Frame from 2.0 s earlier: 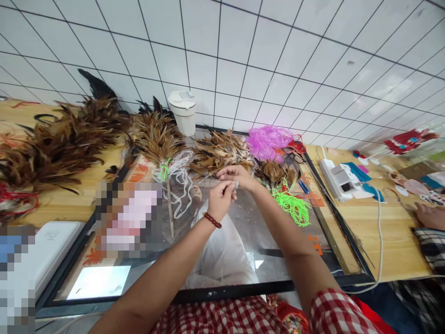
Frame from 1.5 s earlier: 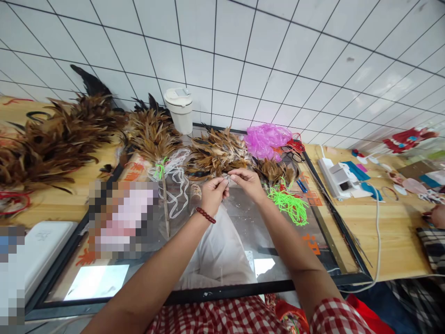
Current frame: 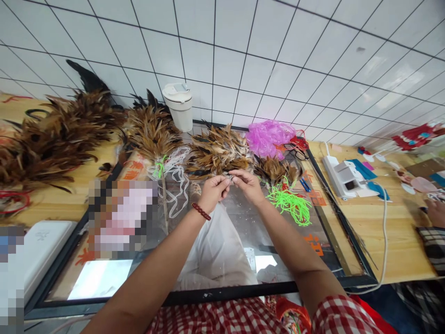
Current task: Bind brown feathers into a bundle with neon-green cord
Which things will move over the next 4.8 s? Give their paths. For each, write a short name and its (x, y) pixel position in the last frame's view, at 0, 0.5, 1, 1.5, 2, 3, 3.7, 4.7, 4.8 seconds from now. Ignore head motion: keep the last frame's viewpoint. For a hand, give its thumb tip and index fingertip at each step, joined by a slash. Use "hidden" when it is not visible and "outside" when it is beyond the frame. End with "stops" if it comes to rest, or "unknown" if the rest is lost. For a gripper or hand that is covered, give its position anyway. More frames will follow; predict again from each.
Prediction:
small bunch of brown feathers: (227, 182) (230, 189) (230, 213) (230, 211) (222, 185) (227, 188) stops
left hand: (232, 179)/(228, 186) (237, 189)/(235, 195) (242, 211)/(238, 218) (242, 207)/(238, 214) (228, 176)/(228, 179) (232, 179)/(230, 183) (233, 180)/(230, 186) stops
right hand: (232, 178)/(228, 174) (233, 175)/(227, 176) (232, 179)/(229, 179) (225, 185)/(222, 177) (236, 172)/(235, 179) (237, 175)/(238, 177) (235, 178)/(235, 176) (235, 178)/(232, 172) (235, 179)/(229, 174)

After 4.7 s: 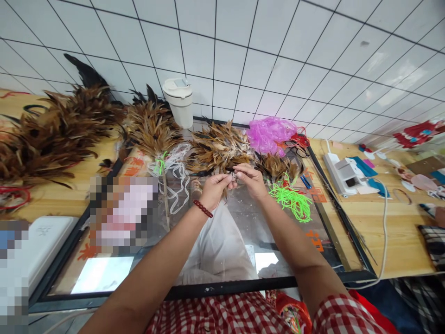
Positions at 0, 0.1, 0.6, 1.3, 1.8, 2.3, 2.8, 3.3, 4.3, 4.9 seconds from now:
left hand: (235, 177)/(233, 183) (234, 176)/(231, 184) (233, 175)/(230, 184) (237, 179)/(236, 185) (224, 170)/(224, 174) (231, 173)/(230, 176) (224, 169)/(223, 173) (229, 173)/(230, 173) (233, 178)/(233, 178) (232, 175)/(232, 179)
right hand: (236, 174)/(233, 169) (236, 176)/(231, 171) (236, 177)/(229, 169) (236, 174)/(233, 177) (234, 175)/(234, 174) (240, 169)/(238, 171) (244, 167)/(240, 162) (236, 171)/(242, 170) (235, 174)/(231, 168) (239, 169)/(236, 171)

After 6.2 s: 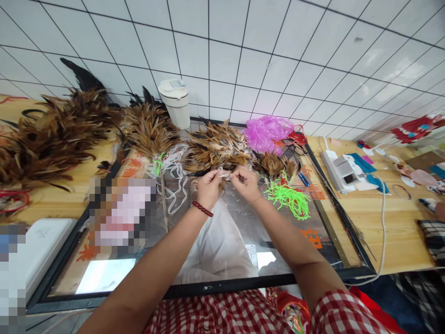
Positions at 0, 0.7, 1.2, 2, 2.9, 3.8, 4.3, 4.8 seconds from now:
small bunch of brown feathers: (222, 178) (222, 178) (222, 179) (222, 177) (225, 181) (225, 180) (225, 177) (208, 172)
left hand: (225, 171)/(225, 171) (225, 172)/(226, 172) (226, 172)/(225, 174) (224, 171)/(222, 172) (226, 171)/(227, 175) (228, 174)/(230, 178) (229, 174)/(229, 180) (212, 166)/(214, 172)
right hand: (231, 175)/(234, 182) (227, 178)/(230, 184) (227, 178)/(226, 180) (229, 174)/(229, 171) (239, 167)/(237, 168) (233, 174)/(230, 174) (235, 173)/(224, 168) (224, 184)/(224, 182)

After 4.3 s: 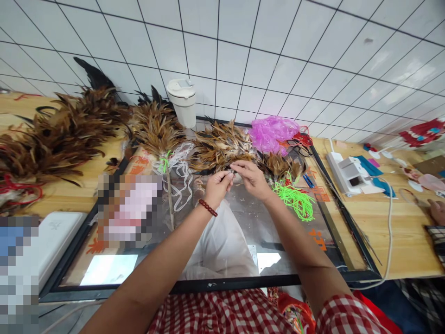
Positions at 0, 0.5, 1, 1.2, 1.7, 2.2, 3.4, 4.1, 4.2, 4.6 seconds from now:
small bunch of brown feathers: (230, 176) (214, 171) (226, 175) (227, 174) (230, 175) (231, 175) (230, 176) (244, 188) (238, 182) (227, 174)
left hand: (234, 173)/(234, 179) (218, 165)/(219, 171) (229, 172)/(231, 176) (230, 173)/(231, 178) (233, 174)/(233, 176) (234, 174)/(233, 180) (234, 172)/(234, 179) (246, 187)/(248, 193) (240, 180)/(242, 185) (230, 172)/(233, 177)
right hand: (241, 173)/(229, 167) (229, 183)/(229, 181) (236, 175)/(233, 176) (238, 171)/(235, 166) (237, 172)/(238, 173) (236, 173)/(230, 168) (237, 177)/(227, 169) (236, 172)/(233, 174) stops

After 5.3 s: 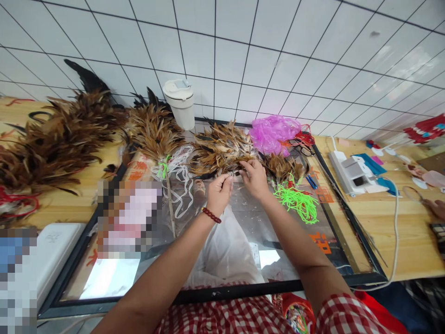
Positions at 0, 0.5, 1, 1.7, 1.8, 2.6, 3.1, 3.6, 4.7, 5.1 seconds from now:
left hand: (233, 176)/(235, 183) (228, 173)/(230, 179) (235, 180)/(237, 186) (233, 176)/(234, 182) (231, 175)/(231, 181) (227, 173)/(228, 178) (234, 176)/(233, 182) (238, 179)/(238, 186) (226, 171)/(228, 176) (228, 174)/(230, 177)
right hand: (241, 172)/(238, 164) (237, 176)/(236, 174) (241, 170)/(241, 175) (238, 172)/(238, 177) (238, 172)/(237, 174) (237, 175)/(234, 171) (235, 175)/(234, 176) (238, 178)/(235, 179) (247, 175)/(241, 173) (241, 176)/(239, 178)

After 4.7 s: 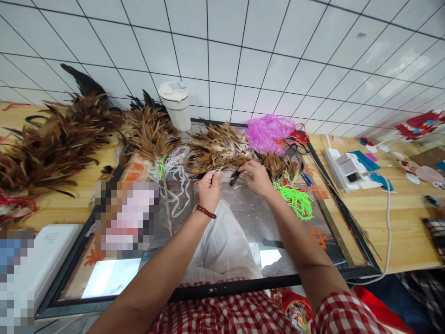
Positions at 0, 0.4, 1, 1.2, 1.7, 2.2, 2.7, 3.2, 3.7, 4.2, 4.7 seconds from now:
small bunch of brown feathers: (217, 175) (219, 176) (228, 177) (228, 178) (223, 177) (227, 179) (226, 180) (220, 177) (220, 177) (217, 175) (223, 177)
left hand: (222, 171)/(223, 175) (224, 173)/(226, 176) (232, 177)/(233, 183) (232, 177)/(233, 183) (228, 172)/(229, 178) (229, 176)/(232, 180) (228, 175)/(231, 180) (222, 172)/(226, 179) (221, 171)/(225, 177) (219, 170)/(222, 176) (225, 175)/(227, 176)
right hand: (243, 174)/(238, 172) (237, 175)/(235, 177) (235, 174)/(230, 171) (233, 176)/(228, 175) (253, 188)/(251, 189) (236, 180)/(232, 181) (243, 170)/(237, 169) (240, 180)/(232, 179) (234, 183)/(233, 179) (242, 181)/(242, 183) (229, 180)/(232, 183)

